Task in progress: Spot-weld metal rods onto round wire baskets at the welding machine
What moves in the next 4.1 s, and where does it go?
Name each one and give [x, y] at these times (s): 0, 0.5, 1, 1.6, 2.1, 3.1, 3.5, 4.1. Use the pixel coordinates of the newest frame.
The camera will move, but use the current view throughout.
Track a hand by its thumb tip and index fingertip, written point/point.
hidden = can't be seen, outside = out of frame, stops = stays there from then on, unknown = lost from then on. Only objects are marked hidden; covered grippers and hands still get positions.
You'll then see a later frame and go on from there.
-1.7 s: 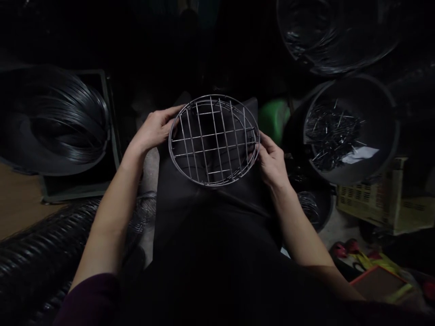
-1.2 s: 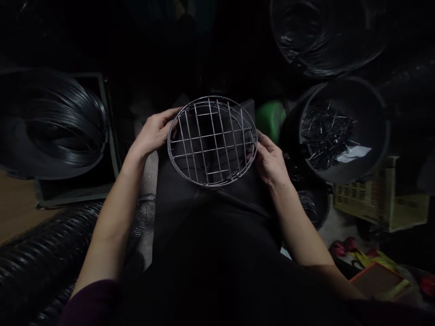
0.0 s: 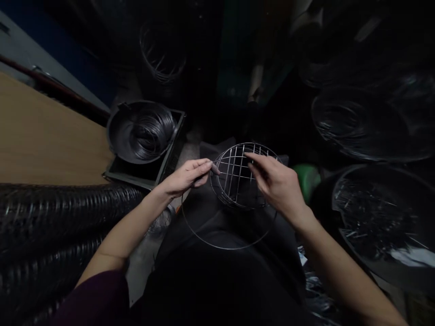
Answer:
thin wire ring: [230, 206] [228, 223] [221, 222] [234, 221] [228, 246] [232, 243] [238, 216] [239, 220]
left hand: [215, 163]/[217, 174] [209, 172]/[210, 186] [202, 171]/[209, 186] [210, 176]/[212, 189] [211, 193]/[208, 206] [221, 196]/[227, 197] [212, 180]/[219, 184] [213, 186]/[218, 191]
right hand: [248, 163]/[243, 157] [221, 168]/[232, 174] [221, 169]/[225, 174] [233, 169]/[230, 178] [228, 191]/[227, 196] [246, 195]/[229, 189] [263, 182]/[257, 177] [271, 185]/[262, 180]

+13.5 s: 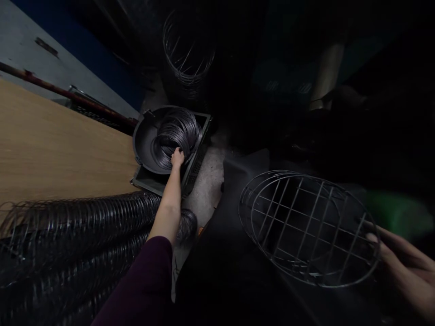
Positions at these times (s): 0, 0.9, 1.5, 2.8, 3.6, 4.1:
round wire basket: [310, 228] [310, 225] [310, 225] [314, 228] [336, 247] [335, 244]
thin wire ring: hidden [130, 147] [316, 224] [311, 217] [319, 229] [315, 227]
left hand: [185, 152]/[181, 149] [124, 160]/[135, 158] [280, 177]/[283, 168] [282, 181]/[283, 177] [292, 193]/[289, 177] [301, 190]/[300, 178]
right hand: [368, 236]/[368, 227] outside [416, 236]/[404, 217] [323, 282]/[340, 259] [404, 285]/[388, 252] [386, 274]/[378, 242]

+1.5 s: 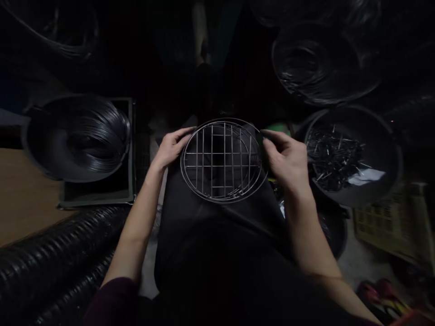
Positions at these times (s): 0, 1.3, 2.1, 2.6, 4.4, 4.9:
round wire basket: [222, 161] [224, 163] [230, 166] [228, 164] [222, 163] [234, 140]
left hand: [193, 136]/[197, 129] [202, 140]/[203, 137] [200, 143]/[199, 133] [206, 139]/[207, 131] [220, 129]/[210, 115] [207, 158]/[211, 110]
right hand: [262, 140]/[259, 133] [243, 197]/[249, 178] [268, 171]/[264, 159] [260, 170]/[257, 155] [316, 146]/[316, 144] [323, 141]/[320, 141]

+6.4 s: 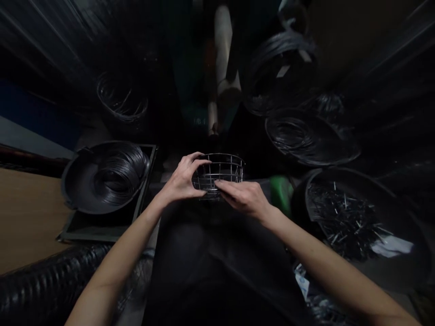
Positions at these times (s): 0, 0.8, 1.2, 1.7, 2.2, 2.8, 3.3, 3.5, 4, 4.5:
round wire basket: [218, 176] [220, 147] [219, 147] [215, 144] [214, 141] [212, 138] [211, 140] [213, 144] [207, 156] [221, 165]
short metal rod: [215, 182] [220, 149] [218, 145] [221, 143] [222, 137] hidden hidden hidden hidden hidden
short metal rod: hidden hidden hidden hidden hidden [263, 202] [256, 206] [254, 212] [262, 190] [219, 168]
left hand: [205, 189]/[210, 162] [207, 162]/[210, 137] [207, 160]/[208, 135] [208, 152]/[208, 126] [207, 142]/[206, 114] [196, 153]/[180, 123] [196, 153]/[179, 128] [196, 154]/[180, 128] [196, 171]/[180, 140] [213, 179]/[214, 155]
right hand: [222, 190]/[213, 183] [225, 160]/[216, 155] [222, 159]/[216, 153] [227, 142]/[233, 147] [232, 132]/[236, 134] [265, 198]/[258, 203] [259, 209]/[253, 207] [258, 213]/[252, 211] [259, 202]/[257, 191] [222, 179]/[217, 168]

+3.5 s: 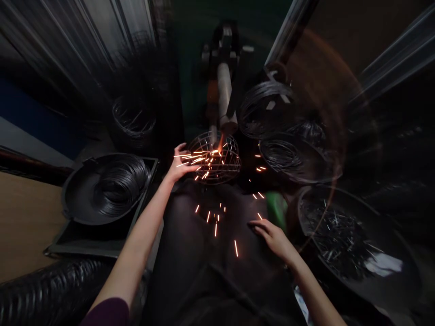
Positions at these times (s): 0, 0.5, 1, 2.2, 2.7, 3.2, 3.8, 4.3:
round wire basket: [213, 158] [209, 169] [221, 177] [218, 167] [217, 156] [213, 150] [210, 145] [216, 161]
short metal rod: [251, 224] [257, 200] [219, 180] [222, 166] [223, 151] hidden hidden hidden
left hand: [198, 167]/[185, 144] [199, 182]/[185, 154] [214, 190]/[215, 168] [213, 168]/[211, 148] [213, 157]/[209, 137] unknown
right hand: [254, 224]/[249, 223] [255, 211]/[253, 201] [222, 190]/[217, 180] [226, 166]/[225, 163] [229, 152]/[226, 151] [316, 195]/[311, 192] [313, 217]/[314, 215] [314, 198]/[308, 196]

